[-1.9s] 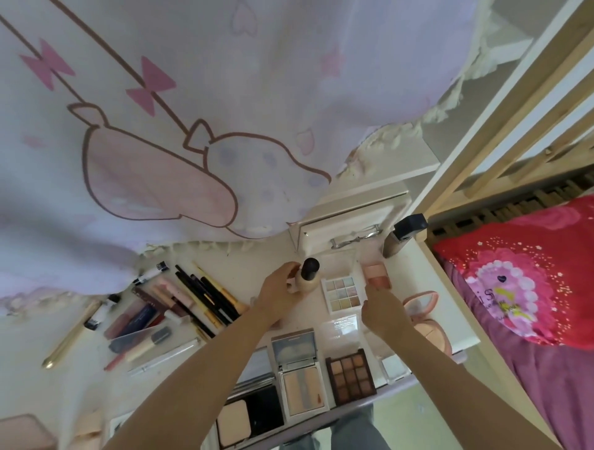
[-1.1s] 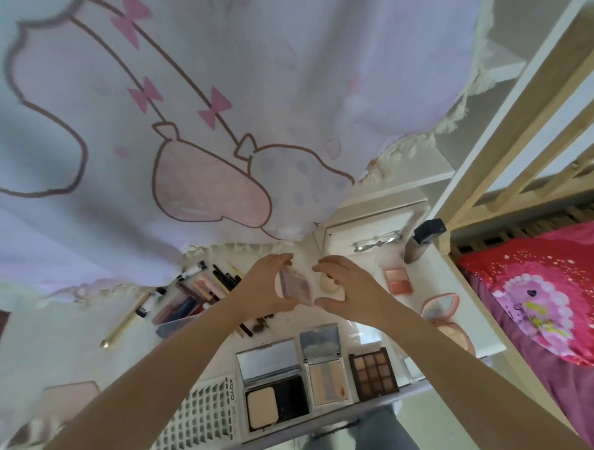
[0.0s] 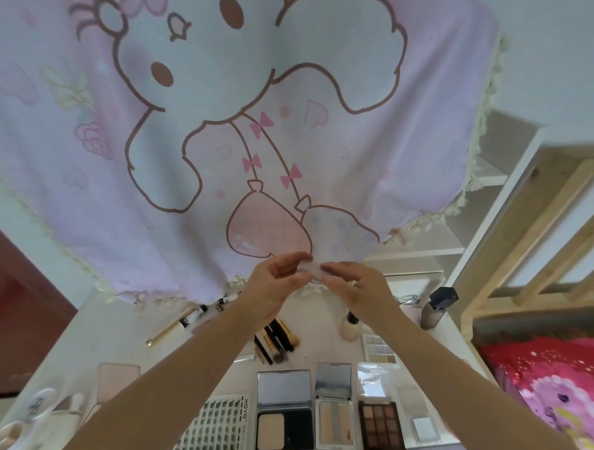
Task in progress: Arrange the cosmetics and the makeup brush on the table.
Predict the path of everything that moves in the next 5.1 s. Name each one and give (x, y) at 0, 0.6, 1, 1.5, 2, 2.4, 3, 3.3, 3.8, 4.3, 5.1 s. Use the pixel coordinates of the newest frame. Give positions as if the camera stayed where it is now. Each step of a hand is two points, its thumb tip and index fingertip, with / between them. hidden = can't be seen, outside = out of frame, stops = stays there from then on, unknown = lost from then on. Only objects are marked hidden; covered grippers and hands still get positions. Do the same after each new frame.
four-shade eyeshadow palette with clear lid: (310, 270) (315, 300) (307, 324) (318, 347) stops
thick black eyebrow pencil: (274, 321) (274, 321) (274, 321) (274, 321) (274, 321) (274, 321) (274, 321) (269, 315) (247, 283) (245, 265) (235, 250)
left hand: (305, 280)/(313, 261) (296, 314)/(305, 287) (301, 338)/(296, 309) (310, 354)/(305, 359) (301, 353)/(297, 344) (240, 347)/(242, 341) (226, 334)/(231, 334) (225, 323)/(226, 330) (229, 280)/(231, 274) (235, 263)/(227, 271) (222, 248)/(210, 261)
right hand: (319, 273)/(310, 263) (344, 255)/(335, 274) (322, 283)/(322, 291) (333, 310)/(327, 312) (333, 305)/(327, 313) (312, 308)/(307, 312) (281, 338)/(284, 335) (278, 328)/(279, 331) (264, 286)/(259, 282) (252, 259)/(257, 266) (283, 245)/(278, 246)

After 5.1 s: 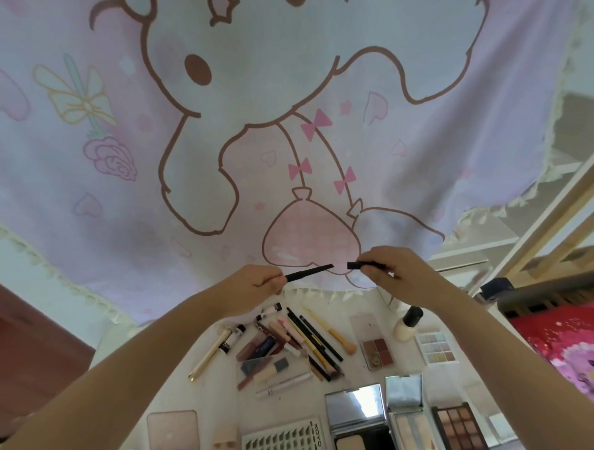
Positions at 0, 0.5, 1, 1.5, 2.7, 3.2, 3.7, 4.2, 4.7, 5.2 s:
thick black eyebrow pencil: (303, 274) (306, 289) (305, 294) (310, 283) (340, 354) (346, 354) (360, 367) (364, 361) stops
yellow makeup brush with fluffy golden head: (332, 331) (332, 331) (332, 331) (332, 331) (332, 331) (332, 331) (332, 331) (335, 329) (326, 313) (346, 329)
left hand: (284, 272)/(278, 292) (285, 289)/(279, 310) (283, 293)/(274, 312) (285, 287)/(282, 304) (319, 309)/(320, 304) (328, 311)/(327, 309) (352, 321)/(347, 323) (316, 321)/(328, 322) (328, 317)/(331, 309) (334, 328)/(331, 332)
right hand: (360, 264)/(351, 264) (344, 275)/(334, 273) (340, 280)/(331, 281) (338, 279)/(326, 267) (332, 337)/(330, 345) (339, 336)/(342, 344) (353, 340)/(358, 349) (350, 337)/(353, 342) (363, 337)/(360, 340) (366, 334)/(365, 338)

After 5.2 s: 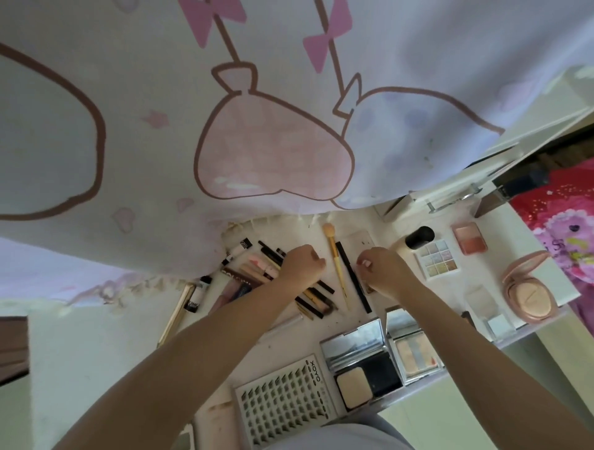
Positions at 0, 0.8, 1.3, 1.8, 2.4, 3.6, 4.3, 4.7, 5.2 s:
slim black eyeliner pen: (320, 283) (311, 257) (323, 277) (331, 286) (320, 267) (338, 272) stops
thin black makeup brush: (287, 288) (287, 288) (287, 288) (287, 288) (287, 288) (287, 268) (333, 258) (327, 281) (327, 281)
left hand: (320, 260)/(318, 268) (289, 255)/(292, 246) (304, 276)/(296, 275) (315, 285)/(305, 286) (320, 284)/(311, 289) (249, 282)/(250, 286) (266, 288)/(267, 286) (276, 279)/(277, 273) (282, 273)/(294, 268)
right hand: (360, 261)/(358, 263) (323, 257)/(316, 258) (339, 272)/(326, 267) (349, 273)/(333, 269) (323, 243)/(309, 246) (308, 273)/(307, 273) (334, 234)/(349, 238) (327, 246)/(318, 239) (334, 302)/(336, 296)

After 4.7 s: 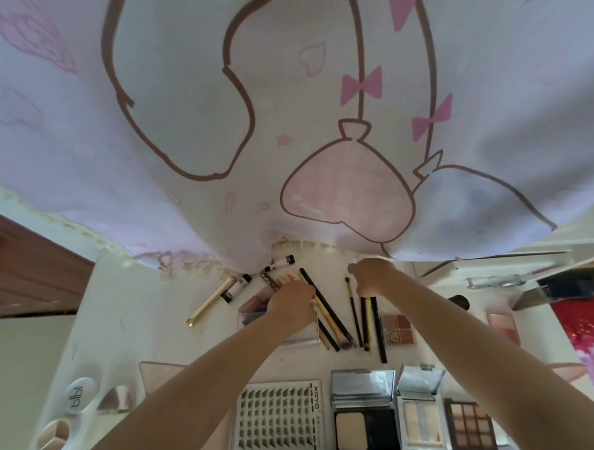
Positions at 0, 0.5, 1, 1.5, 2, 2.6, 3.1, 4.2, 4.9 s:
long black pencil with clear cap: (327, 306) (338, 311) (357, 281) (349, 292) (353, 271) (331, 271) (329, 276) (345, 314) (356, 319)
left hand: (310, 298)/(311, 294) (314, 297)/(325, 297) (353, 280)/(347, 276) (340, 283)/(328, 286) (343, 255)/(329, 252) (316, 266)/(309, 268) (318, 276)/(309, 281) (345, 303)/(342, 306) (299, 280)/(297, 279)
right hand: (363, 285)/(355, 278) (354, 341)/(356, 337) (364, 294)/(369, 291) (350, 290)/(365, 295) (361, 244)/(389, 269) (384, 254)/(373, 255) (374, 266)/(361, 262) (341, 262)/(329, 262) (331, 298)/(330, 291)

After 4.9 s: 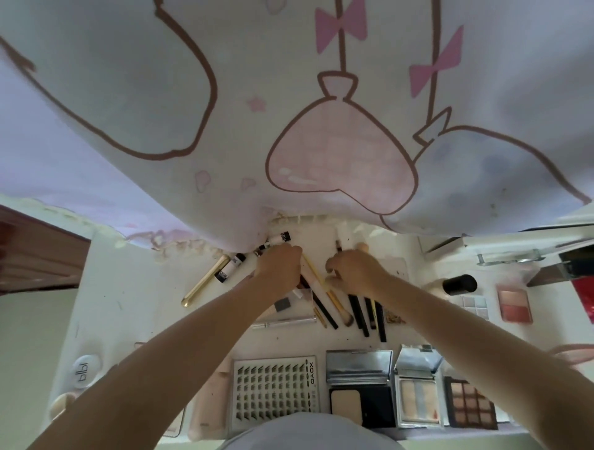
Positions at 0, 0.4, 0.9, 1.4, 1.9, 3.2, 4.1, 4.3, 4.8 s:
yellow makeup brush with brown angled tip: (328, 290) (330, 265) (336, 267) (337, 275) (339, 279) stops
pink lip gloss tube: (300, 270) (300, 270) (301, 267) (306, 265) (298, 248) (215, 307) (119, 267) stops
gold mascara tube: (205, 280) (205, 280) (205, 280) (205, 280) (205, 280) (205, 280) (205, 280) (205, 280) (171, 286)
left hand: (293, 258)/(292, 257) (283, 267)/(286, 263) (280, 266)/(287, 256) (289, 256)/(292, 251) (282, 246)/(290, 248) (199, 327)/(205, 311) (130, 273)/(132, 272) (135, 270)/(136, 268) (119, 297)/(122, 284)
right hand: (328, 276)/(328, 269) (343, 281)/(339, 273) (332, 265)/(324, 254) (321, 266)/(318, 250) (316, 245)/(305, 250) (227, 293)/(219, 289) (166, 299)/(168, 271) (176, 289)/(173, 270) (173, 284)/(177, 277)

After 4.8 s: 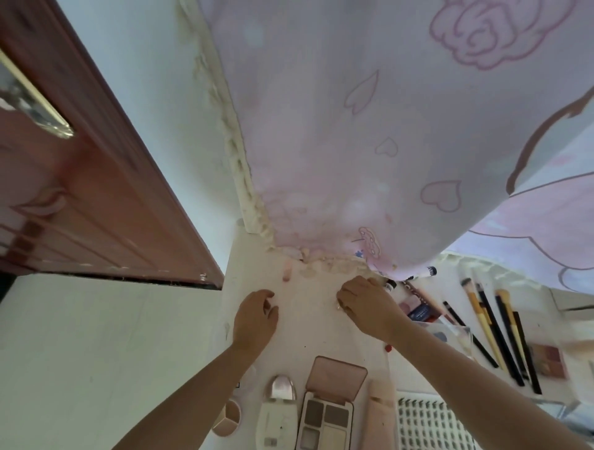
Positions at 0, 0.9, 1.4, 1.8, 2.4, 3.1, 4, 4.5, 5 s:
gold mascara tube: (345, 302) (424, 318) (385, 263) (435, 298) (482, 355) (571, 386) (510, 312) (507, 328) (507, 328)
left hand: (272, 304)/(271, 291) (379, 273)/(380, 320) (389, 249)/(401, 261) (414, 296)/(399, 296) (454, 342)/(439, 353) (541, 379)/(521, 384) (485, 326)/(500, 334) (449, 309)/(440, 302) (453, 298)/(435, 280)
right hand: (343, 301)/(337, 294) (475, 290)/(471, 304) (438, 295)/(430, 310) (456, 263)/(462, 298) (485, 331)/(483, 343) (571, 364)/(577, 383) (536, 343)/(523, 346) (516, 348)/(502, 349) (518, 344)/(502, 342)

